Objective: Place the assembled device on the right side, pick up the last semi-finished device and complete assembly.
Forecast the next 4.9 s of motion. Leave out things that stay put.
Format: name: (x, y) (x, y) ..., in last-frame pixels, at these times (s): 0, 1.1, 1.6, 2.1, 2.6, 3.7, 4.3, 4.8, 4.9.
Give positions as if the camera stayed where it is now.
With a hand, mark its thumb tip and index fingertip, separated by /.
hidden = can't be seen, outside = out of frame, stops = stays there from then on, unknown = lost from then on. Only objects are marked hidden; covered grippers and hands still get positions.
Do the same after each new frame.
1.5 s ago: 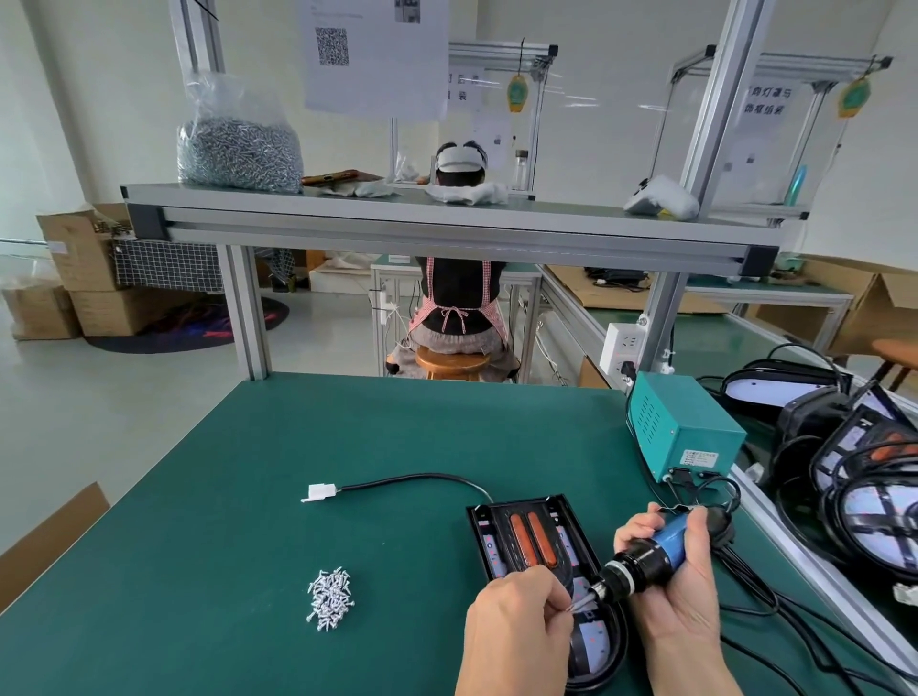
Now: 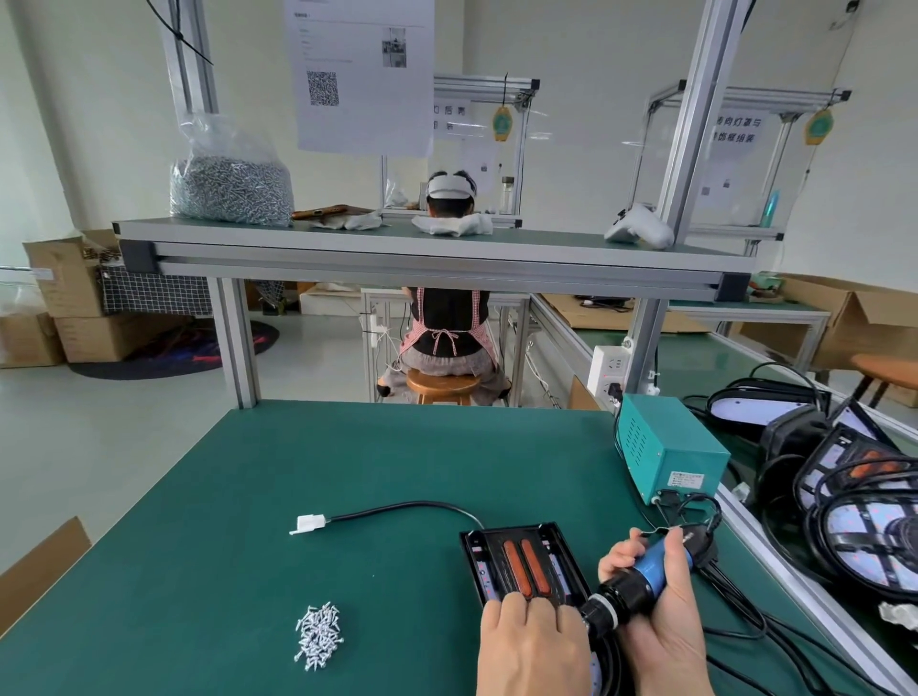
blue and black electric screwdriver: (645, 577) (648, 574) (649, 572) (648, 573) (647, 573) (646, 575) (659, 548) (632, 469) (628, 472)
black lamp device with orange strips and cable: (539, 591) (539, 591) (539, 591) (539, 591) (539, 591) (538, 616) (522, 616) stops
small silver screw: hidden hidden hidden hidden hidden (553, 657) (547, 637) stops
left hand: (546, 631)/(556, 675) (543, 628)/(561, 664) (545, 628)/(559, 663) (555, 674)/(566, 675) outside/(562, 689) (544, 592)/(476, 533) (514, 593)/(497, 552) stops
right hand: (671, 525)/(634, 527) (667, 524)/(632, 531) (668, 524)/(633, 529) (669, 522)/(632, 528) (666, 523)/(631, 529) (668, 525)/(632, 530) (668, 494)/(647, 506) (600, 425)/(611, 437) (594, 431)/(606, 441)

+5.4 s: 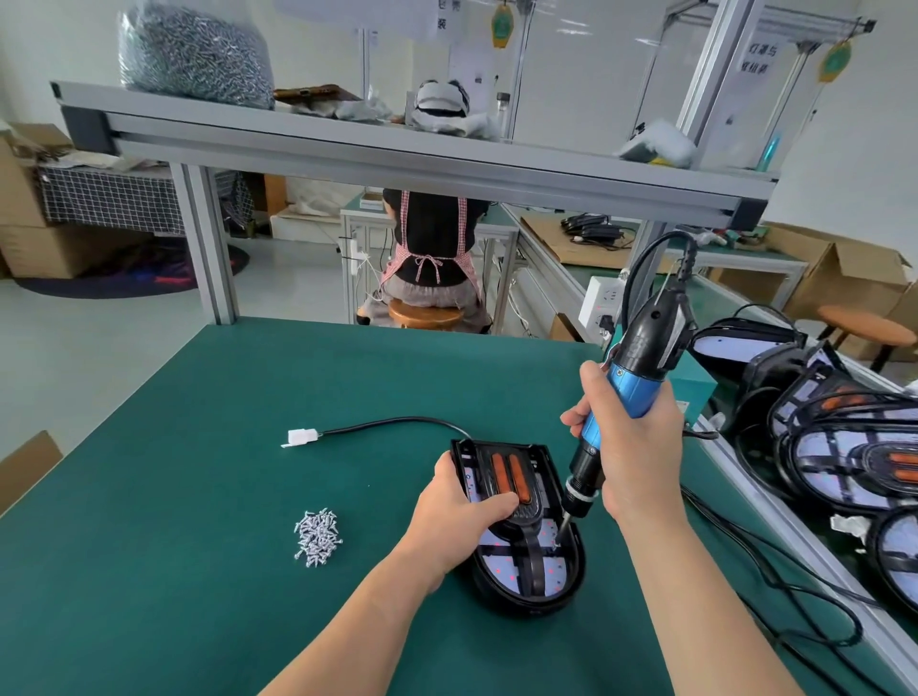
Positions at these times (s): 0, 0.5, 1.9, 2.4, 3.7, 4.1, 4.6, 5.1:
blue and black electric screwdriver: (625, 393) (621, 400) (638, 485) (633, 486) (635, 480) (623, 474) stops
black lamp device with orange strips and cable: (519, 524) (520, 522) (511, 521) (497, 488) stops
left hand: (517, 502)/(488, 468) (517, 501)/(490, 468) (510, 479)/(488, 476) (335, 500)/(335, 487) (503, 483)/(515, 499) (540, 510)/(550, 512) (536, 505)/(549, 506) (522, 508)/(535, 505)
right hand: (587, 364)/(601, 376) (572, 383)/(582, 377) (657, 433)/(633, 439) (648, 443)/(625, 446) (666, 443)/(621, 441) (638, 440)/(609, 436) (636, 439)/(610, 439) (644, 442)/(616, 444)

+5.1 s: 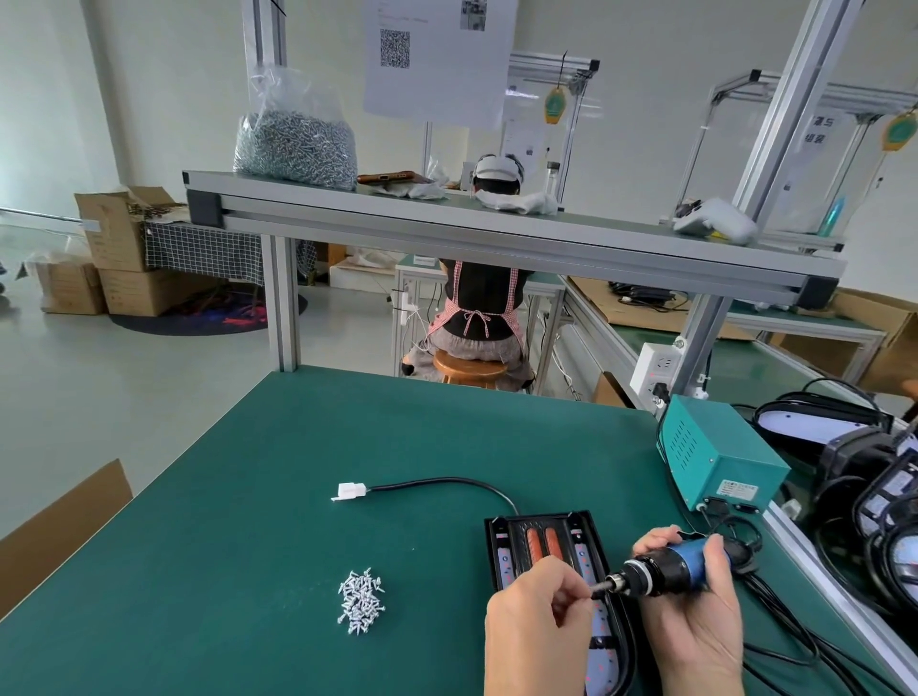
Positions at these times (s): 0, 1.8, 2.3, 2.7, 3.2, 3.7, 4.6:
blue and black electric screwdriver: (686, 565) (678, 564) (680, 564) (681, 564) (683, 564) (713, 536) (600, 407)
black lamp device with orange strips and cable: (564, 574) (564, 574) (564, 574) (564, 574) (564, 574) (564, 604) (574, 593)
small silver screw: hidden hidden hidden hidden (578, 580) (587, 563) (523, 524)

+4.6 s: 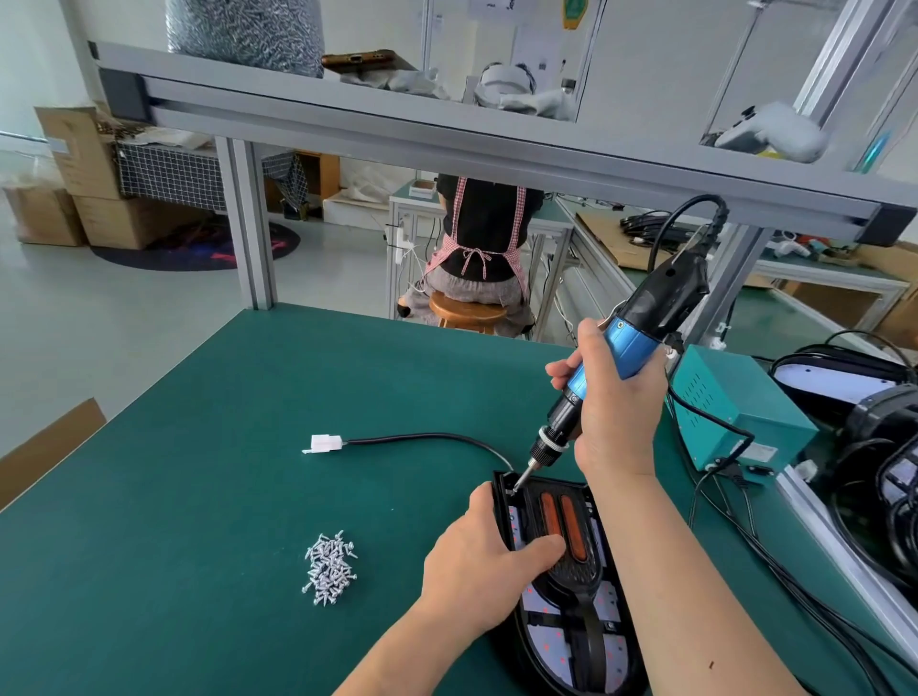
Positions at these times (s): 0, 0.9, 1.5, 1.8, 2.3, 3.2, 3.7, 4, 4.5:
blue and black electric screwdriver: (614, 359) (587, 357) (589, 363) (640, 352) (725, 563) (706, 559) (702, 550) (698, 543) (708, 546)
black lamp device with orange strips and cable: (572, 578) (572, 582) (568, 585) (571, 593) (575, 608) (567, 589) stops
left hand: (560, 534)/(513, 492) (558, 532)/(519, 508) (558, 537)/(521, 515) (560, 534)/(522, 510) (564, 540)/(532, 509) (347, 537)/(359, 535) (345, 519)/(354, 526) (519, 555)/(530, 561) (567, 588)/(584, 597)
right hand: (584, 323)/(598, 328) (548, 333)/(564, 319) (544, 356)/(561, 353) (587, 322)/(613, 305) (762, 510)/(721, 516) (756, 517)/(697, 499) (739, 506)/(694, 501) (745, 502)/(689, 496) (758, 506)/(699, 503)

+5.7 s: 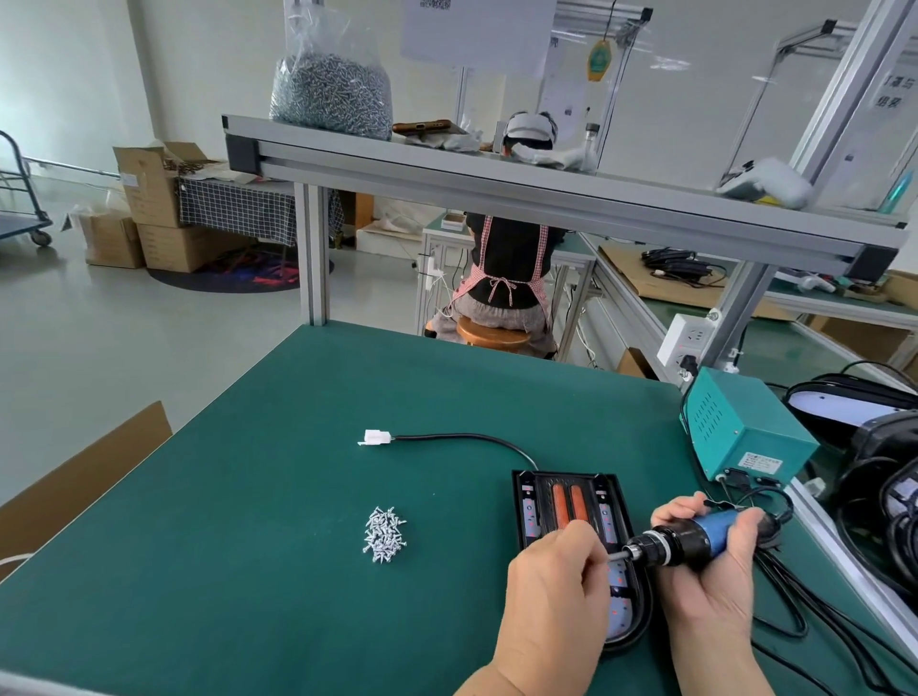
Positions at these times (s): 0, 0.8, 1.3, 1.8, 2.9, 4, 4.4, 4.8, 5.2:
blue and black electric screwdriver: (714, 534) (708, 535) (709, 532) (711, 529) (701, 530) (652, 416) (631, 419) (606, 421) (604, 418)
black lamp device with orange strips and cable: (581, 538) (581, 538) (581, 538) (581, 538) (587, 558) (571, 546) stops
small silver screw: hidden hidden hidden hidden (598, 572) (544, 550) (543, 556) hidden hidden
left hand: (587, 558)/(598, 569) (585, 624)/(624, 590) (571, 559)/(600, 545) (581, 554)/(595, 532) (579, 520)/(539, 528) (552, 508)/(535, 503) (554, 505)/(536, 500) (547, 502)/(528, 503) (540, 498)/(520, 505)

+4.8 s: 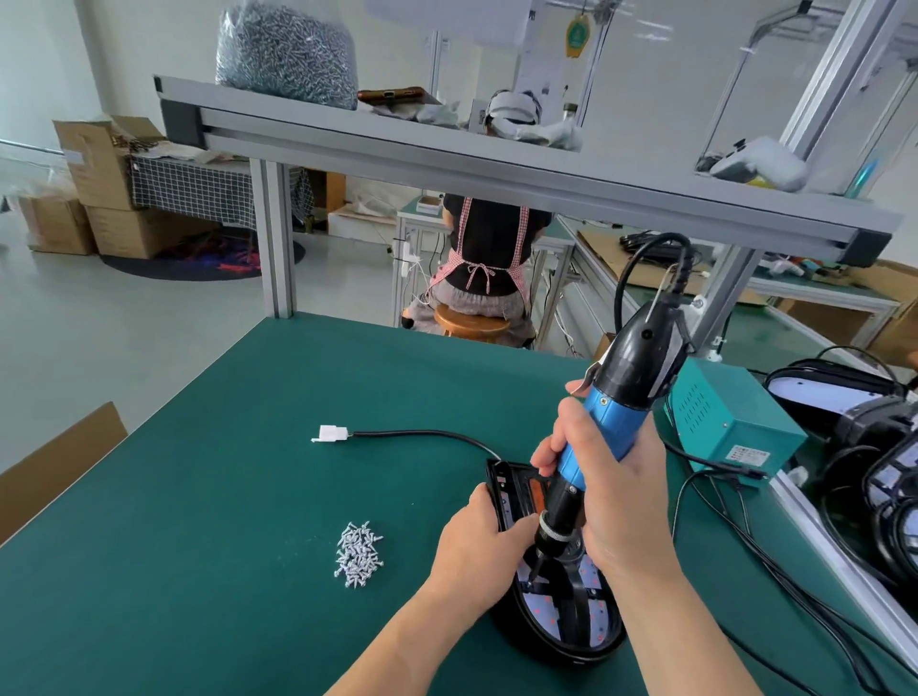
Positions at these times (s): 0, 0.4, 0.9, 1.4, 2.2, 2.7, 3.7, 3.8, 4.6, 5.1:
blue and black electric screwdriver: (605, 431) (602, 426) (574, 429) (706, 405) (705, 495) (718, 513) stops
black lamp device with orange strips and cable: (559, 557) (559, 557) (562, 564) (563, 561) (557, 553) (549, 543) (554, 536) (557, 535) (551, 511) (564, 500)
left hand: (535, 509)/(515, 510) (527, 504)/(506, 511) (526, 510)/(512, 511) (538, 513)/(518, 516) (530, 511)/(526, 500) (523, 504)/(527, 484) (457, 452)/(473, 462) (440, 447)/(447, 410) (453, 445)/(464, 441) (530, 463)/(518, 471)
right hand: (562, 404)/(569, 391) (552, 407)/(568, 417) (527, 426)/(532, 410) (655, 365)/(680, 356) (692, 517)/(721, 505) (576, 457)/(543, 474) (559, 504)/(541, 490) (561, 505)/(543, 491) (567, 485)/(544, 474) (576, 477)/(546, 474)

